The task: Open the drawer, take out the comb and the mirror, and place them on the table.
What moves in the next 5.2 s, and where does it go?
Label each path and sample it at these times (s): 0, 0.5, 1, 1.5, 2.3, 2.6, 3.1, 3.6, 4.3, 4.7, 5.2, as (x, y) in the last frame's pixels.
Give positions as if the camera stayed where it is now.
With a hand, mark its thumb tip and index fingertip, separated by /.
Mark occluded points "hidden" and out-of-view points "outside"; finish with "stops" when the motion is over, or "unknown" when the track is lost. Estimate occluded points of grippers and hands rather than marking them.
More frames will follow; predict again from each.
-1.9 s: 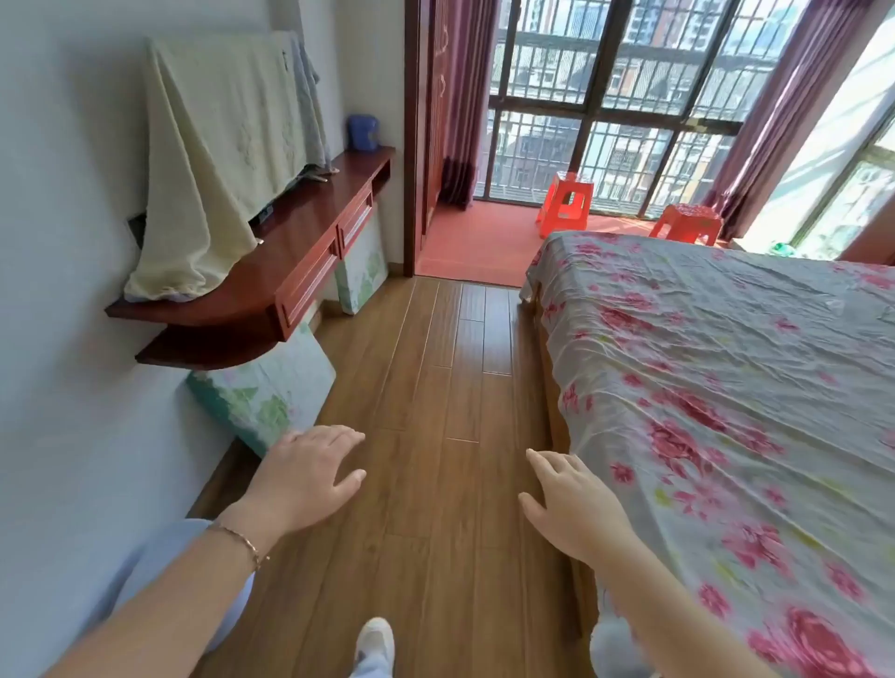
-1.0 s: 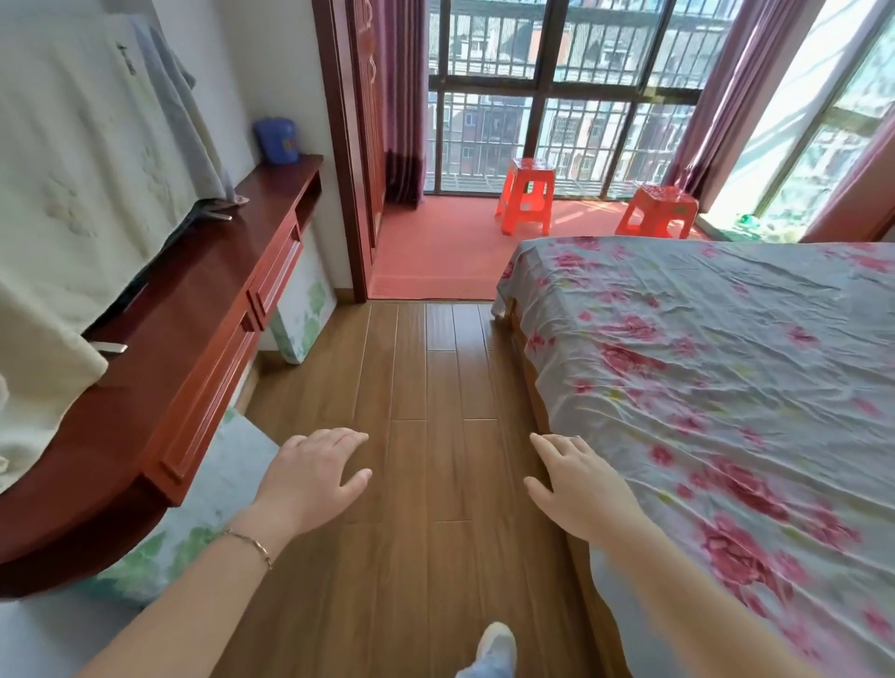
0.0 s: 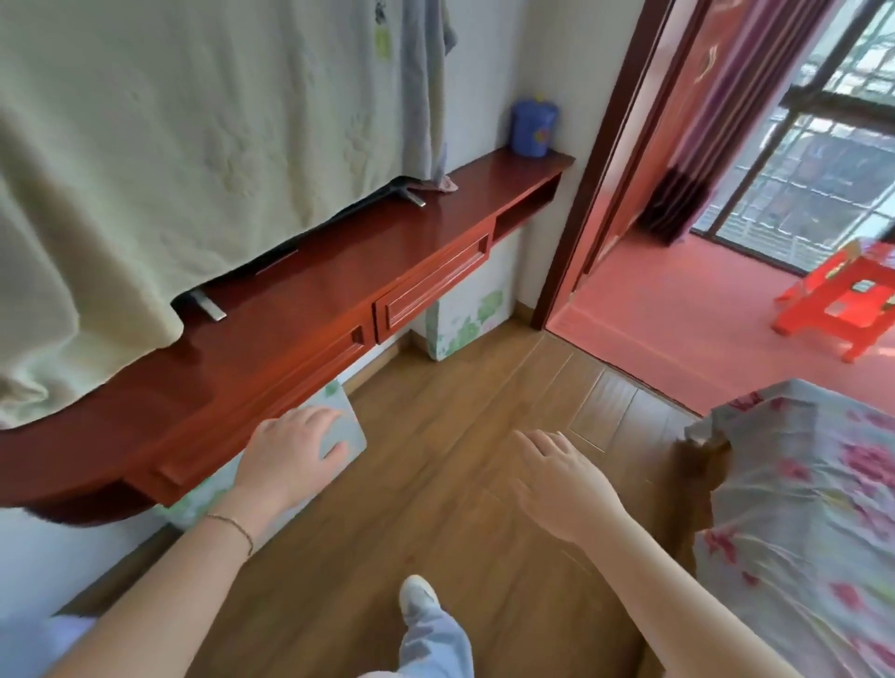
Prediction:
red-fronted wooden drawer: (252, 412) (252, 412) (252, 412) (252, 412) (290, 411) (302, 421) (318, 435) (326, 446) stops
yellow hand mirror: hidden hidden hidden hidden hidden (278, 365) (278, 365) (278, 365) (278, 365) (293, 411) (290, 417)
cream comb: hidden hidden hidden hidden hidden (336, 379) (336, 379) (336, 379) (336, 379) (331, 399) (337, 406)
left hand: (351, 437)/(346, 406) (293, 358)/(277, 342) (222, 377)/(196, 365) (232, 452)/(240, 446) (233, 475)/(248, 455) (275, 508)/(280, 488) (305, 544)/(312, 519) (317, 560)/(325, 556) (339, 405)/(347, 407) (325, 427)/(291, 440) (329, 441)/(271, 436)
right hand: (505, 468)/(510, 419) (406, 331)/(390, 299) (326, 322)/(304, 304) (347, 369)/(348, 379) (363, 383)/(354, 378) (389, 398)/(382, 394) (416, 420)/(407, 419) (430, 434)/(419, 435) (361, 401)/(347, 409) (341, 398)/(343, 393) (345, 409)/(353, 392)

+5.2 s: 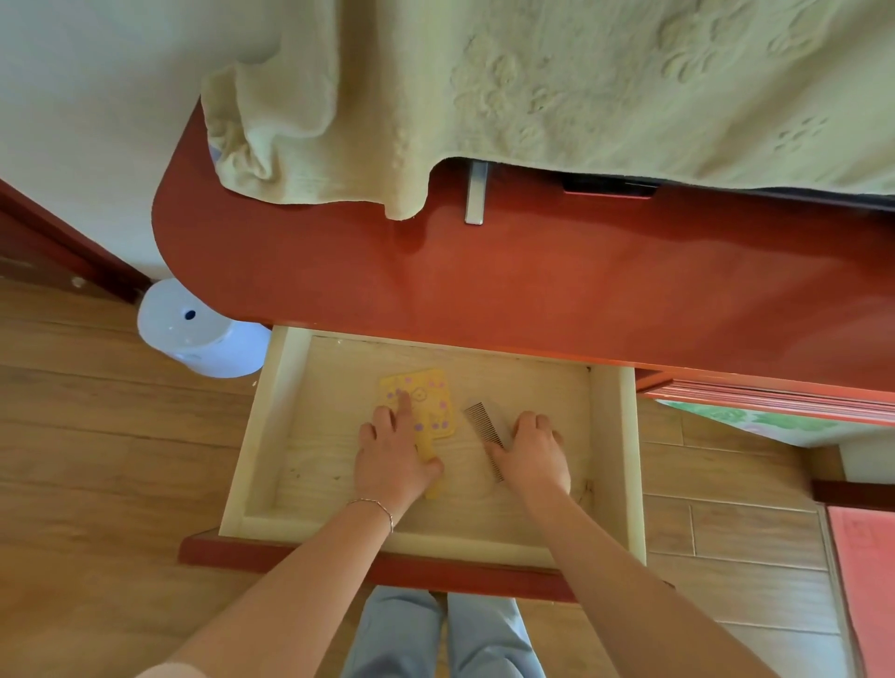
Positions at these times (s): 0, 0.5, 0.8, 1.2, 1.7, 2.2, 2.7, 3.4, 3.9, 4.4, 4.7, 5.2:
red-fronted wooden drawer: (441, 461) (441, 461) (441, 461) (441, 461) (441, 461) (441, 461) (441, 461) (441, 461) (441, 461) (441, 461) (441, 461) (441, 424)
yellow hand mirror: (422, 411) (407, 413) (398, 417) (460, 440) (571, 297) (541, 238) (527, 239) (531, 240) stops
cream comb: (487, 428) (491, 424) (490, 434) (529, 457) (645, 281) (610, 271) (598, 281) stops
left hand: (441, 455)/(403, 387) (400, 461)/(371, 394) (396, 463)/(378, 403) (427, 471)/(443, 417) (540, 340)/(548, 289) (536, 274)/(532, 234) (537, 278)/(533, 235) (535, 289)/(530, 244) (474, 407)/(470, 344) (429, 600)/(438, 479) (401, 601)/(425, 477) (402, 543)/(419, 413)
right hand: (490, 439)/(520, 424) (503, 441)/(510, 441) (503, 442)/(508, 441) (529, 437)/(532, 439) (653, 297)/(646, 300) (624, 276)/(629, 283) (616, 280)/(618, 289) (625, 268)/(627, 275) (528, 419)/(537, 371) (485, 602)/(496, 480) (500, 588)/(509, 469) (501, 528)/(527, 418)

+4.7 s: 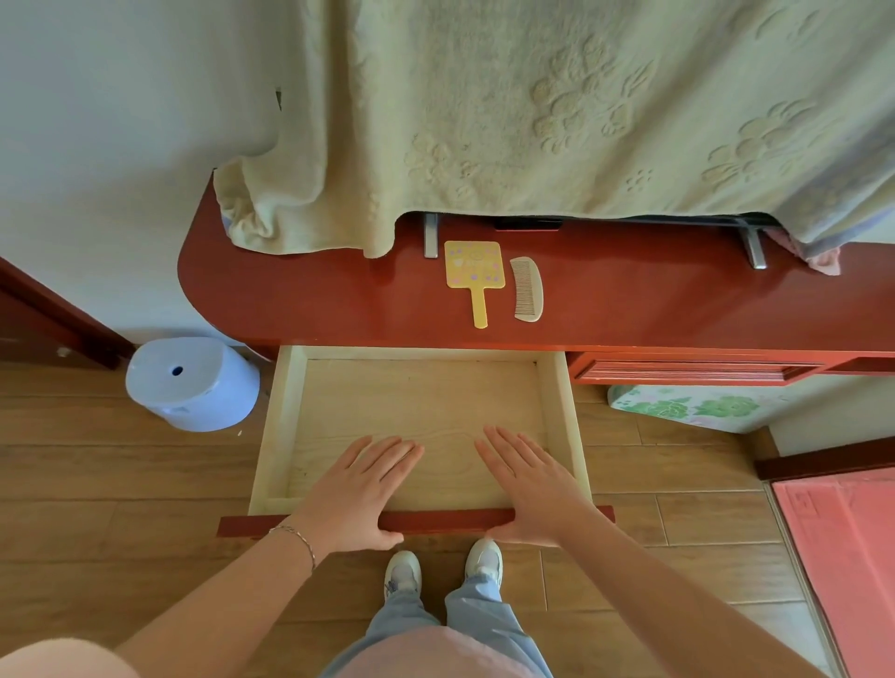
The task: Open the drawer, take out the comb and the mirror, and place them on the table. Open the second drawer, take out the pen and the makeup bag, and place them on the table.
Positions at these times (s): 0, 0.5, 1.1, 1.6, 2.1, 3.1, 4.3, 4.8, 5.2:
red-fronted wooden drawer: (420, 436) (422, 417) (424, 388) (429, 373) (443, 369) stops
left hand: (403, 548)/(413, 452) (400, 505)/(404, 400) (402, 423)/(392, 336) (401, 371)/(393, 305) (406, 360)/(401, 302) (696, 512)/(728, 459) (711, 395)/(702, 340) (675, 391)/(659, 343) (643, 396)/(630, 381)
right hand: (480, 526)/(477, 431) (476, 481)/(485, 390) (475, 399)/(490, 325) (479, 369)/(484, 300) (478, 356)/(494, 297) (844, 611)/outside (826, 397)/(836, 346) (765, 371)/(756, 328) (783, 393)/(764, 383)

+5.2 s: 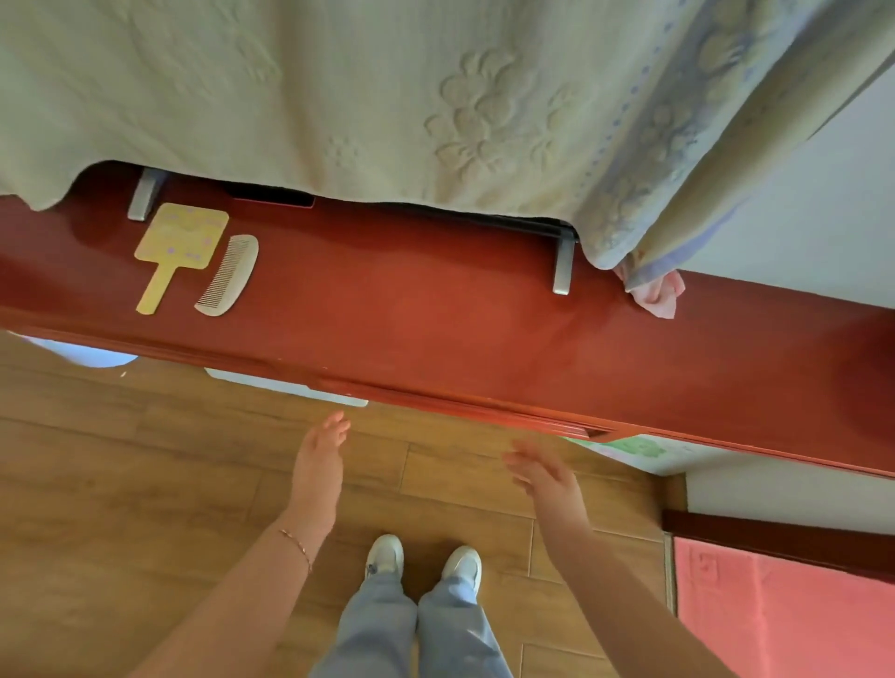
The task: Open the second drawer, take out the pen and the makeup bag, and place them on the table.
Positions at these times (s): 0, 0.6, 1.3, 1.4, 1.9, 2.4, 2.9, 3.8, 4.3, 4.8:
red-fronted wooden drawer: (461, 411) (466, 411) (454, 444) (453, 450) (445, 480) (443, 494) (433, 498) stops
thin silver cosmetic pencil: hidden hidden (417, 616) (417, 616) (417, 616) (417, 616) (417, 616) (417, 616) (417, 571) (432, 563)
dark brown makeup pen: hidden hidden (432, 596) (432, 596) (432, 596) (432, 596) (432, 596) (432, 596) (427, 561) (437, 533)
left hand: (337, 430)/(346, 408) (350, 398)/(372, 399) (330, 478)/(349, 479) (326, 490)/(344, 491) (314, 551)/(333, 546) (313, 575)/(338, 557) (427, 661)/(433, 672) (426, 533)/(430, 528) (411, 540)/(411, 532) (409, 538)/(405, 544)
right hand: (518, 461)/(508, 442) (529, 434)/(532, 426) (521, 515)/(519, 501) (520, 528)/(518, 514) (513, 581)/(510, 569) (508, 612)/(509, 599) (455, 643)/(445, 625) (476, 536)/(465, 522) (472, 550)/(473, 553) (470, 528)/(467, 529)

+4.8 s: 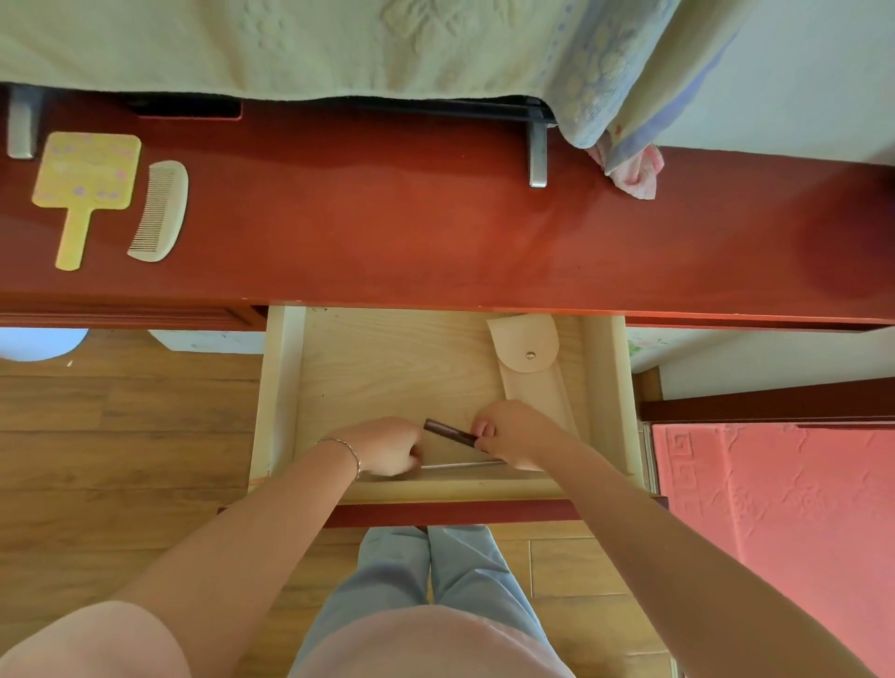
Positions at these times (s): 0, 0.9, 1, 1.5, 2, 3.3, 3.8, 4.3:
thin silver cosmetic pencil: (456, 464) (239, 184) (232, 183) (229, 183) (233, 175) (259, 209) stops
dark brown makeup pen: (456, 435) (311, 209) (296, 207) (290, 206) (300, 210) stops
beige makeup pouch: (531, 370) (531, 370) (531, 370) (531, 370) (531, 370) (529, 383) (495, 421) (455, 328)
left hand: (418, 458)/(415, 465) (263, 247)/(262, 252) (261, 244)/(255, 249) (254, 237)/(244, 240) (269, 215)/(260, 222) (492, 388)/(496, 388) (456, 419)/(456, 421) (412, 336)/(412, 340)
right hand: (477, 437)/(474, 440) (336, 235)/(337, 241) (317, 231)/(321, 234) (300, 212)/(309, 218) (335, 224)/(348, 241) (559, 386)/(555, 395) (527, 419)/(537, 414) (491, 323)/(502, 317)

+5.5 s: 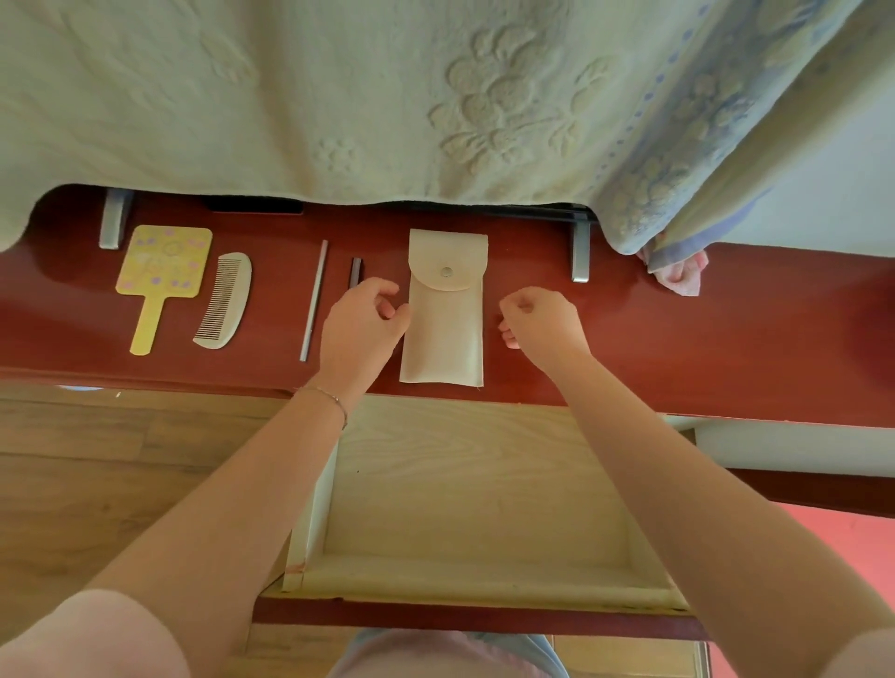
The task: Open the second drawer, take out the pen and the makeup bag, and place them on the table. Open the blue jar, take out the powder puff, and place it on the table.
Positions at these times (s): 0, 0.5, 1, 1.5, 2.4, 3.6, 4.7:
red-fronted wooden drawer: (482, 510) (482, 510) (482, 499) (482, 456) (487, 410) hidden hidden
left hand: (407, 303)/(400, 286) (481, 560)/(478, 458) (448, 644)/(456, 521) (422, 533)/(417, 424) (419, 403)/(415, 326) (737, 545)/(770, 479) outside
right hand: (506, 302)/(496, 307) (503, 545)/(514, 445) (516, 643)/(519, 516) (551, 541)/(563, 437) (573, 413)/(582, 347) outside outside

